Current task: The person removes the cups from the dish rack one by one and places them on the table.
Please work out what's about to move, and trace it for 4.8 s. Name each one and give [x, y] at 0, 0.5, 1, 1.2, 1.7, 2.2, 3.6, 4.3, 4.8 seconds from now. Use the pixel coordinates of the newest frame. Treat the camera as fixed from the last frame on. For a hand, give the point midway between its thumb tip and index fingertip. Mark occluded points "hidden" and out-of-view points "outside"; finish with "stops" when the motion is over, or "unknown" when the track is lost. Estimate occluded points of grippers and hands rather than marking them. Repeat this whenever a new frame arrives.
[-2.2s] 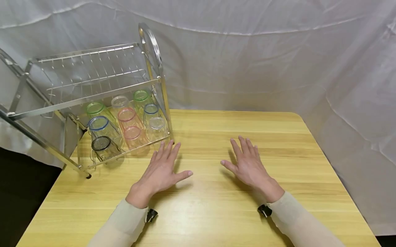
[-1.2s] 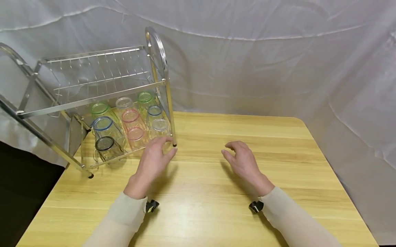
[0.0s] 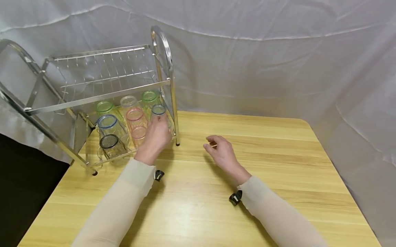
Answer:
clear glass cup: [165, 129] [165, 128] [165, 126] [164, 130] [178, 139] [194, 138] [211, 140] [224, 137] [256, 133]
left hand: [168, 122] [167, 124] [161, 124] [163, 130] [175, 140] [192, 140] [208, 142] [180, 140] [179, 143]
right hand: [207, 142] [206, 141] [206, 140] [207, 139] [210, 137] [217, 132] [218, 134] [231, 130] [258, 126]

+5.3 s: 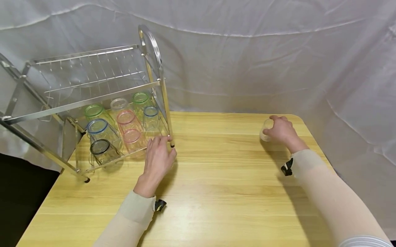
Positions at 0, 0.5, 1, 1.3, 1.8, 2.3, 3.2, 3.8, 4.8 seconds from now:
clear glass cup: [269, 130] [278, 128] stops
left hand: [173, 144] [173, 145] [173, 145] [173, 145] [172, 144] [153, 113] [154, 110] [154, 109] [151, 117]
right hand: [269, 123] [279, 122] stops

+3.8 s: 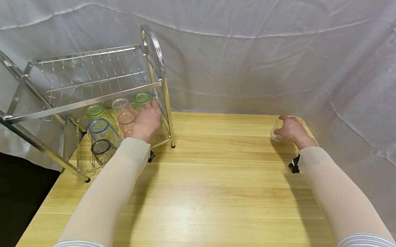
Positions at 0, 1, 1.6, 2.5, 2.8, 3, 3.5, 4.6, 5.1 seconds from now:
small blue-tinted glass cup: [157, 119] [157, 122] [156, 128] [179, 141] [187, 143] [193, 142] [204, 146] [210, 151] [213, 150]
left hand: [155, 110] [152, 118] [152, 125] [179, 140] [188, 143] [192, 143] [203, 147] [208, 150] [204, 150]
right hand: [280, 124] [279, 124] [278, 117] [257, 119] [248, 123] [241, 125] [223, 134] [217, 144] [220, 143]

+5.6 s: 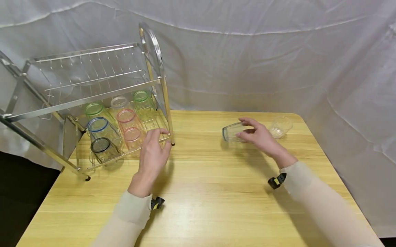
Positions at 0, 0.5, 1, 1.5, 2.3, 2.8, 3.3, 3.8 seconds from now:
small blue-tinted glass cup: [235, 132] [252, 122] [257, 125] stops
left hand: [170, 138] [166, 140] [167, 142] [168, 142] [168, 143] [169, 140] [155, 111] [146, 98]
right hand: [239, 126] [252, 118] [255, 120] [256, 121] stops

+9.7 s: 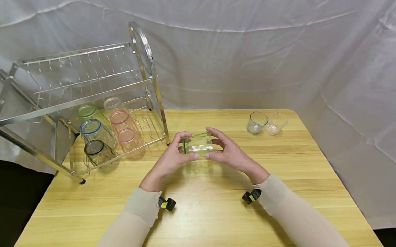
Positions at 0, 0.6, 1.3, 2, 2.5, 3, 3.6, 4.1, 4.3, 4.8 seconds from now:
green glass cup: [198, 144] [200, 144] [221, 125] [236, 120] stops
left hand: [196, 145] [196, 144] [166, 142] [167, 144] [168, 144] [168, 144] [168, 145] [167, 145] [167, 145] [166, 141]
right hand: [206, 141] [209, 141] [225, 121] [234, 115] stops

